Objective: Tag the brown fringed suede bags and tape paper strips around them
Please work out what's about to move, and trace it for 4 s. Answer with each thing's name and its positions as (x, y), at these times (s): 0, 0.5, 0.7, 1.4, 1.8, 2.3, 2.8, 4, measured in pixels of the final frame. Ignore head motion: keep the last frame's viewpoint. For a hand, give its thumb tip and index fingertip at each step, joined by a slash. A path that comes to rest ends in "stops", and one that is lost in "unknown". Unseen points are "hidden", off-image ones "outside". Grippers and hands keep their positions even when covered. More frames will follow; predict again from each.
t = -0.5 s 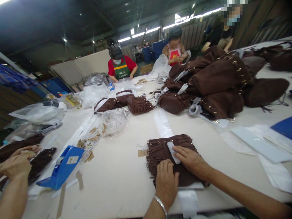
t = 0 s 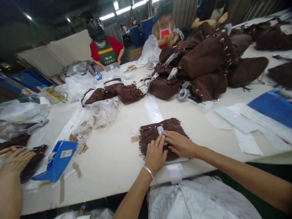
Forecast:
white paper strip: (175, 172) (175, 172) (175, 172) (176, 174) (176, 171) (176, 174) (178, 177) (170, 150)
left hand: (165, 152)/(165, 138) (167, 153)/(167, 141) (167, 153)/(166, 141) (167, 154)/(166, 142) (168, 154)/(166, 142) (175, 158)/(167, 142) (173, 157)/(167, 142) (166, 154)/(166, 145)
right hand: (171, 147)/(163, 140) (193, 190)/(191, 187) (185, 184)/(175, 184) (180, 185)/(181, 183) (180, 170)/(186, 177) (183, 194)/(183, 192) (189, 202)/(187, 198) (165, 139)/(166, 142)

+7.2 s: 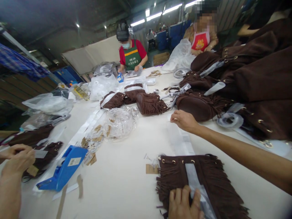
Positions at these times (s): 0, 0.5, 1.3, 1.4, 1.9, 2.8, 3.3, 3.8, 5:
white paper strip: (201, 196) (203, 198) (207, 211) (209, 214) (210, 218) outside hidden hidden (208, 214)
left hand: (198, 209)/(204, 193) (201, 209)/(205, 195) outside/(201, 192) outside/(201, 193) outside/(202, 194) outside/(203, 202) outside/(205, 206) outside/(203, 204) (203, 212)/(201, 191)
right hand: (173, 120)/(173, 121) (180, 121)/(178, 121) (192, 151)/(190, 149) (199, 169)/(197, 167) (208, 193)/(209, 195) outside unknown

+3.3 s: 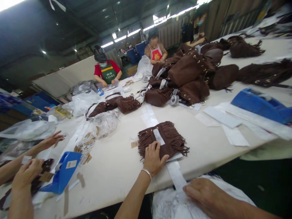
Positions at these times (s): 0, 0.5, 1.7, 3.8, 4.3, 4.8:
white paper strip: hidden hidden (164, 147) hidden (150, 118) (151, 116)
left hand: (167, 156)/(161, 143) (167, 156)/(161, 143) (162, 148)/(160, 138) unknown

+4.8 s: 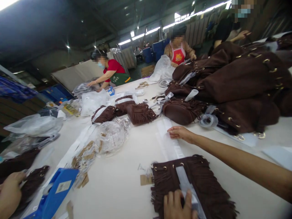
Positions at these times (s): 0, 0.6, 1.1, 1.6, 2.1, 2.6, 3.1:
white paper strip: (171, 141) (171, 141) (170, 141) (179, 176) (183, 185) (185, 187) (185, 186)
left hand: (196, 208)/(189, 190) (195, 211)/(190, 192) (192, 211)/(189, 190) (194, 213)/(190, 193) (191, 211)/(188, 204) (182, 205)/(186, 203) (184, 204)/(181, 191)
right hand: (167, 130)/(168, 132) (166, 130)/(166, 124) (165, 131)/(164, 124) (192, 189)/(182, 177) (201, 213)/(189, 201) (202, 215)/(193, 209) (203, 218)/outside

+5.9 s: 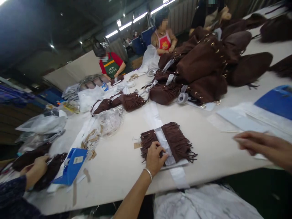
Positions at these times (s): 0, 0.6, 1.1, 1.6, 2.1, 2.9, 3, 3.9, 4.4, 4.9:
brown fringed suede bag: (165, 144) (165, 144) (165, 144) (165, 144) (165, 144) (165, 144) (165, 144) (166, 146) (169, 148) (159, 145)
white paper strip: (163, 143) (162, 139) (162, 138) (163, 139) (164, 141) (166, 149) (168, 151) (165, 147) (166, 148) (152, 145)
left hand: (167, 154)/(165, 151) (163, 156)/(164, 154) (162, 155)/(163, 154) (164, 150)/(161, 149) (164, 151)/(162, 150) (164, 151)/(162, 148) (165, 151)/(162, 147) (164, 167)/(163, 164) (166, 167)/(172, 169) (150, 163)/(154, 162)

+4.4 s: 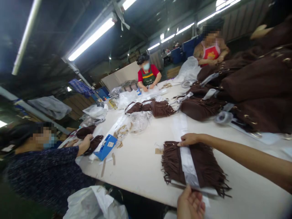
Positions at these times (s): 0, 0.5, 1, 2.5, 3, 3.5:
brown fringed suede bag: (192, 165) (181, 158) (142, 135) (133, 129) stops
white paper strip: (188, 165) (171, 156) (133, 132) hidden hidden (139, 132)
left hand: (185, 183)/(192, 190) (169, 171)/(172, 173) (126, 142)/(130, 138) unknown
right hand: (177, 145)/(183, 144) (168, 137)/(176, 141) (142, 122)/(145, 126) (145, 135)/(143, 135) (194, 104)/(193, 98) unknown

